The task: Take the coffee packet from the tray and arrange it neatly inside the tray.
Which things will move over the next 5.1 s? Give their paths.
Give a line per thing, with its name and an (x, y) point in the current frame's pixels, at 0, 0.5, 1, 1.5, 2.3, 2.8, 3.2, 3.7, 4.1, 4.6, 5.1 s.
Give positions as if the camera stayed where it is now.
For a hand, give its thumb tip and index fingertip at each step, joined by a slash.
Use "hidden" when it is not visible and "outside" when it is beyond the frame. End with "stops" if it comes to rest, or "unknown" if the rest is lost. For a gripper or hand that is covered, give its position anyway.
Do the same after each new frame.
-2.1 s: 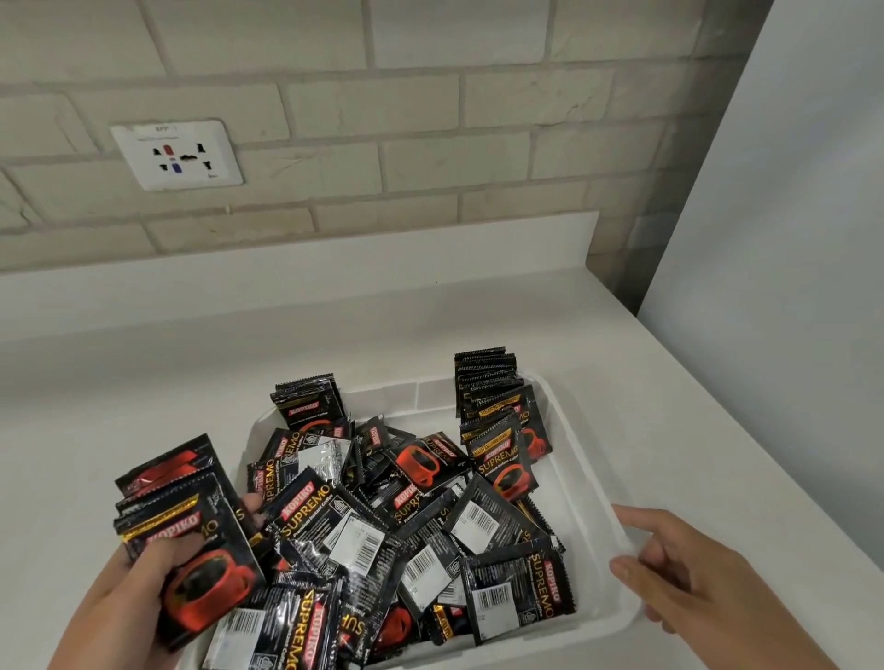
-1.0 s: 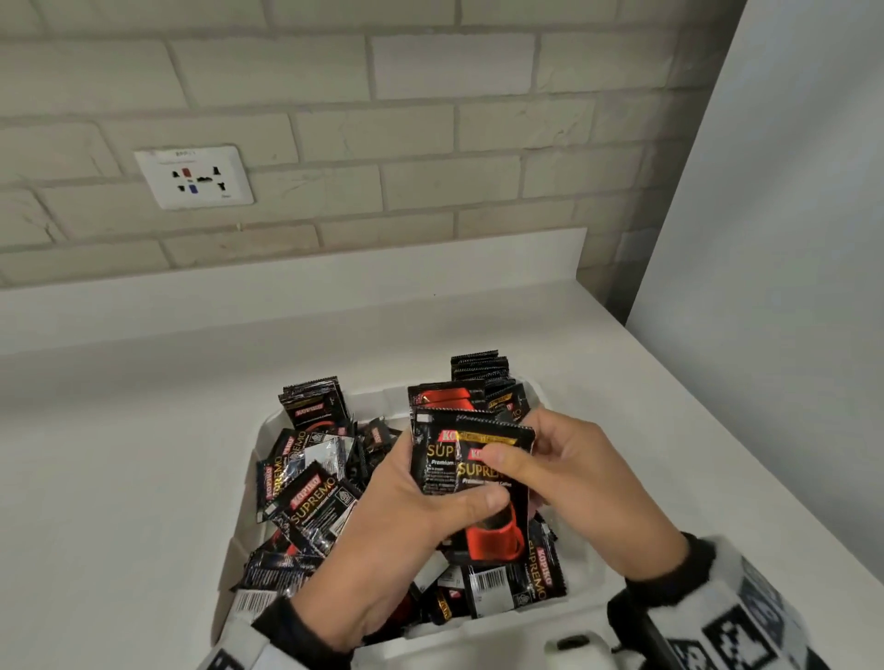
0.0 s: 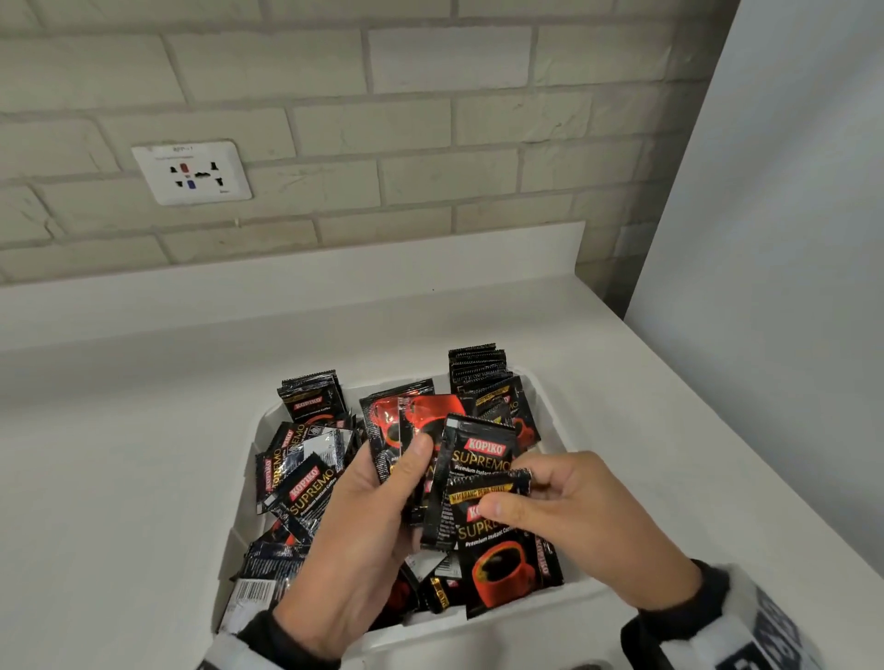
stack of black and red coffee packets: (418, 439) (425, 425) (387, 448) (405, 442) (378, 444) (349, 446) (365, 452) (422, 450) (406, 434) (450, 423) (524, 353)
pair of black and red coffee packets: (495, 541) (476, 512) (517, 499) (492, 498) (524, 448) (507, 447) (509, 452) (513, 455) stops
left hand: (435, 444)/(447, 427) (445, 440)/(466, 427) (418, 455)/(412, 443) (456, 472)/(452, 437) (411, 461)/(409, 430) (385, 455)/(382, 427) (382, 453)/(394, 434) (435, 457)/(442, 427) (412, 430)/(428, 414) (434, 422)/(475, 398) (494, 430)/(511, 388)
right hand: (476, 506)/(470, 496) (471, 539)/(473, 548) (502, 486)/(498, 476) (488, 472)/(491, 440) (512, 423)/(528, 407) (485, 435)/(504, 415) (491, 438)/(508, 411) (444, 475)/(455, 453) (505, 380)/(502, 368) (446, 412)/(462, 395) (537, 372)/(536, 354)

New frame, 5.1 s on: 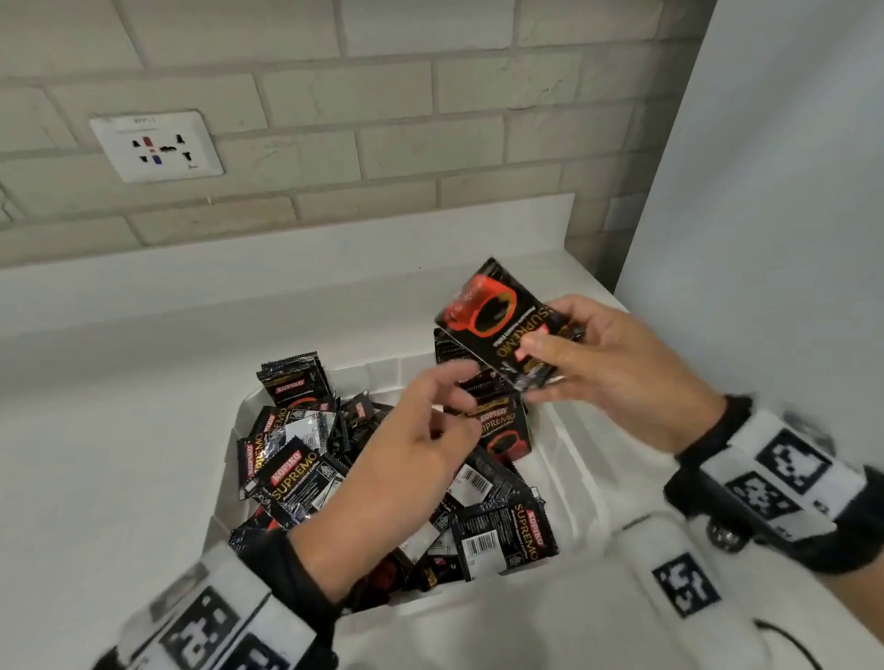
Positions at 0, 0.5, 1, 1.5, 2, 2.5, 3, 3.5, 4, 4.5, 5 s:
stack of black and red coffee packets: (504, 326) (509, 417) (499, 436) (506, 458) (496, 458) stops
left hand: (477, 408)/(494, 364) (532, 517)/(508, 483) (523, 544)/(487, 537) (498, 468)/(506, 443) (486, 444)/(470, 427) (501, 439)/(470, 389) (492, 442)/(487, 390) (482, 451)/(486, 388) (451, 427)/(449, 354) (370, 468)/(404, 429) (365, 475)/(395, 437)
right hand: (521, 347)/(520, 328) (507, 396)/(480, 374) (492, 397)/(456, 390) (487, 435)/(457, 391) (531, 379)/(523, 342) (496, 395)/(493, 345) (481, 373)/(495, 358) (486, 358)/(472, 364) (509, 336)/(491, 348) (483, 549)/(452, 481) (468, 572)/(488, 537)

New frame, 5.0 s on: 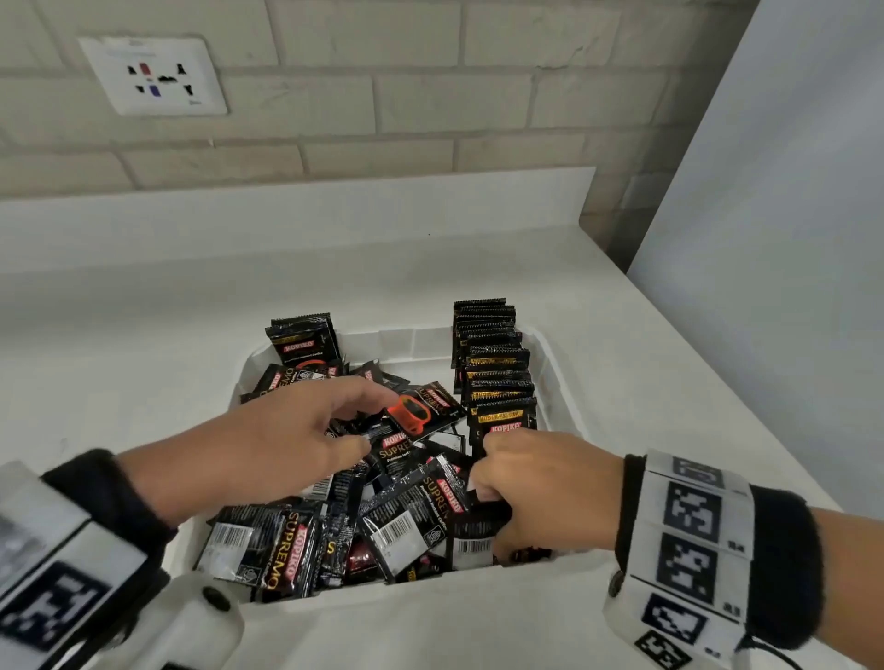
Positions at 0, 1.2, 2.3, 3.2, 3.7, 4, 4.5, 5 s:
fanned bunch of black coffee packets: (481, 532) (502, 526) (425, 350) (594, 495) (558, 519) stops
left hand: (378, 440)/(413, 403) (442, 528)/(453, 446) (409, 333)/(414, 319) (444, 426)/(431, 390) (425, 449)/(421, 390) (419, 450)/(419, 385) (411, 449)/(414, 421) (399, 455)/(423, 435)
right hand: (478, 542)/(500, 508) (500, 521)/(492, 506) (467, 348)/(442, 315) (589, 481)/(591, 387) (540, 499)/(551, 422) (538, 503)/(550, 422) stops

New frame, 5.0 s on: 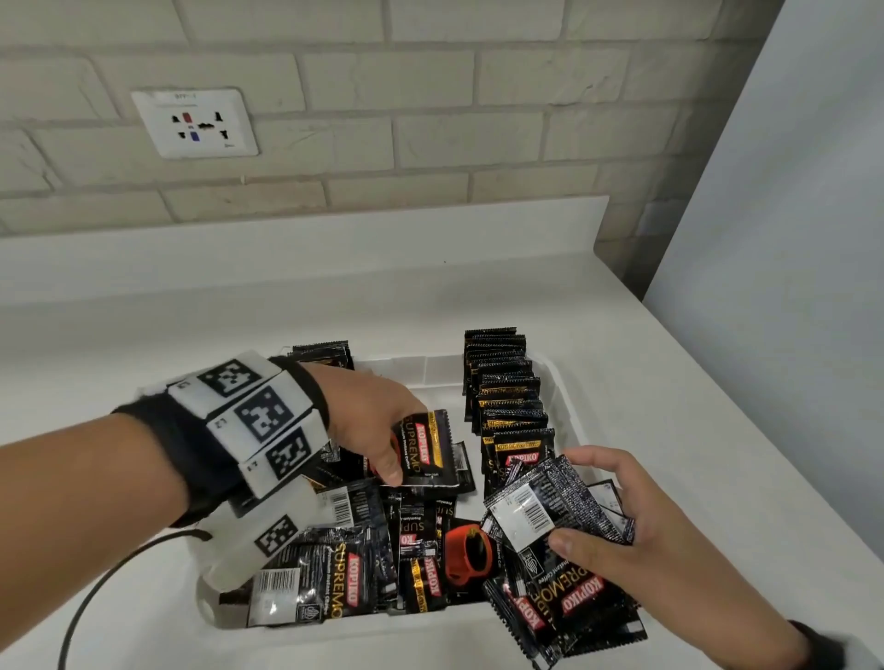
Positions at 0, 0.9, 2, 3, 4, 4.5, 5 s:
fanned bunch of black coffee packets: (562, 557) (461, 435) (347, 470) (371, 462) (375, 487) (380, 487) (355, 497)
left hand: (407, 483)/(431, 464) (402, 448)/(417, 375) (369, 483)/(369, 425) (382, 495)/(370, 416) (361, 452)/(365, 413) (363, 458)/(369, 426) (382, 485)/(388, 457)
right hand: (540, 542)/(551, 455) (463, 442)/(515, 332) (338, 514)/(367, 438) (391, 459)/(389, 395) (391, 498)/(401, 463) (411, 493)/(408, 482) (475, 445)/(457, 461)

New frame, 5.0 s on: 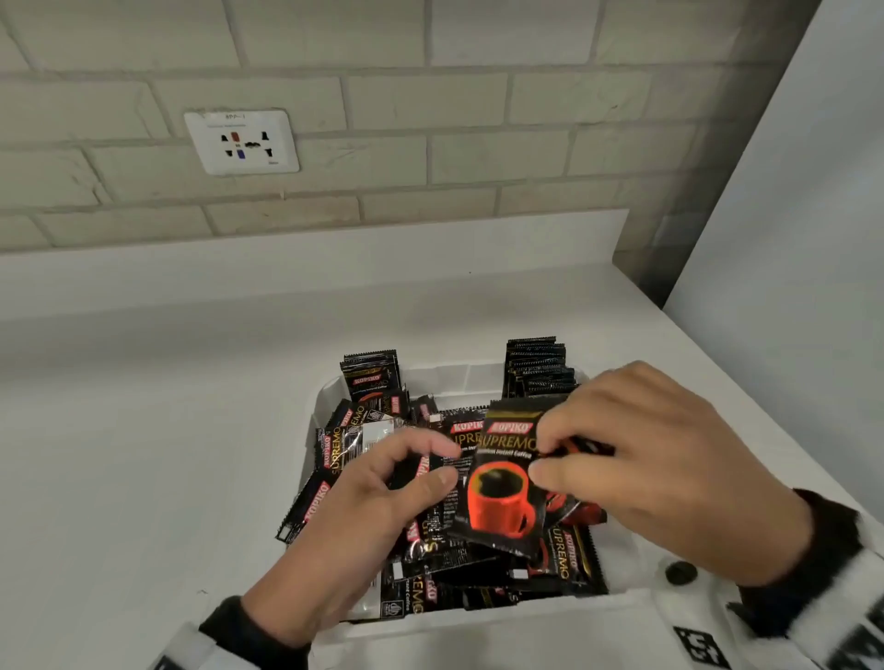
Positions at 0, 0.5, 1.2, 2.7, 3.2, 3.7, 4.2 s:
fanned bunch of black coffee packets: (439, 497) (451, 488) (450, 491) (375, 418) (302, 401) (302, 405) (366, 418)
black Kopiko Supremo coffee packet: (504, 477) (463, 474) (455, 479) (473, 381) (461, 364) (454, 382) (461, 365)
left hand: (462, 486)/(469, 459) (472, 488)/(477, 458) (468, 470)/(475, 456) (400, 443)/(393, 378) (310, 410)/(301, 368) (307, 419)/(301, 375) (372, 426)/(374, 393)
right hand: (558, 447)/(538, 463) (524, 437)/(524, 441) (530, 394)/(520, 381) (483, 383)/(484, 345) (457, 340)/(454, 329) (460, 363)/(450, 350) (389, 331)/(401, 316)

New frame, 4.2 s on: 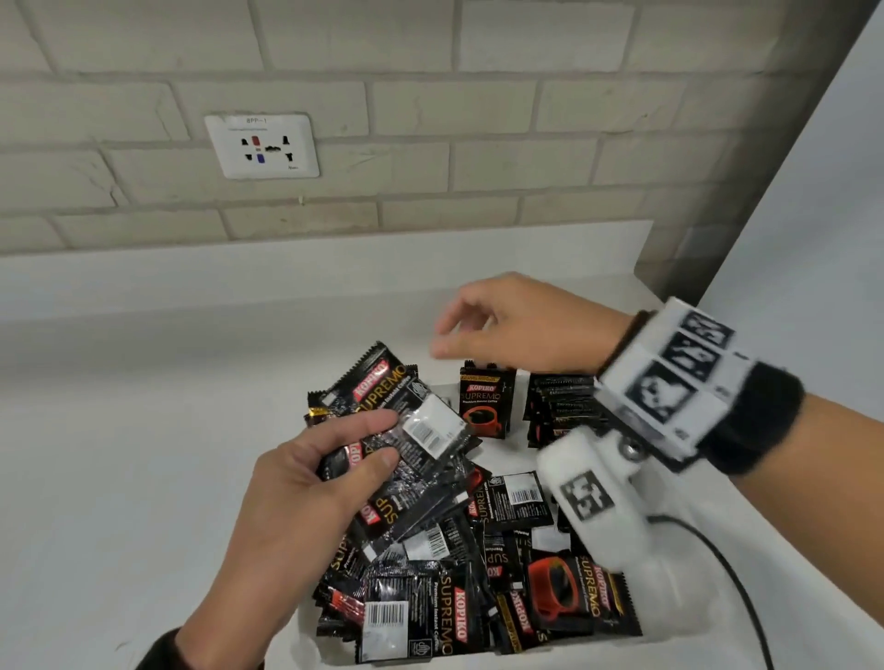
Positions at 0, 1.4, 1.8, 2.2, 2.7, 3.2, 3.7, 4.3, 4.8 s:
fanned bunch of black coffee packets: (394, 445) (470, 481) (454, 478) (465, 512) (487, 517) (479, 539) (463, 520) (291, 426) (296, 442)
small stack of Kopiko Supremo coffee packets: hidden (563, 475) (637, 439) (539, 494) (533, 517) (548, 569) (555, 566) (526, 384) (487, 415)
left hand: (399, 452)/(403, 419) (470, 503)/(445, 396) (451, 472)/(431, 391) (493, 483)/(519, 514) (496, 495)/(511, 491) (511, 525)/(518, 517) (510, 537)/(516, 526) (311, 418)/(314, 392) (314, 433)/(314, 401)
right hand: (418, 352)/(429, 335) (522, 461)/(522, 404) (573, 425)/(587, 390) (485, 501)/(455, 439) (552, 445)/(561, 411) (509, 486)/(513, 448) (488, 497)/(453, 428) (508, 351)/(498, 323) (497, 374)/(493, 382)

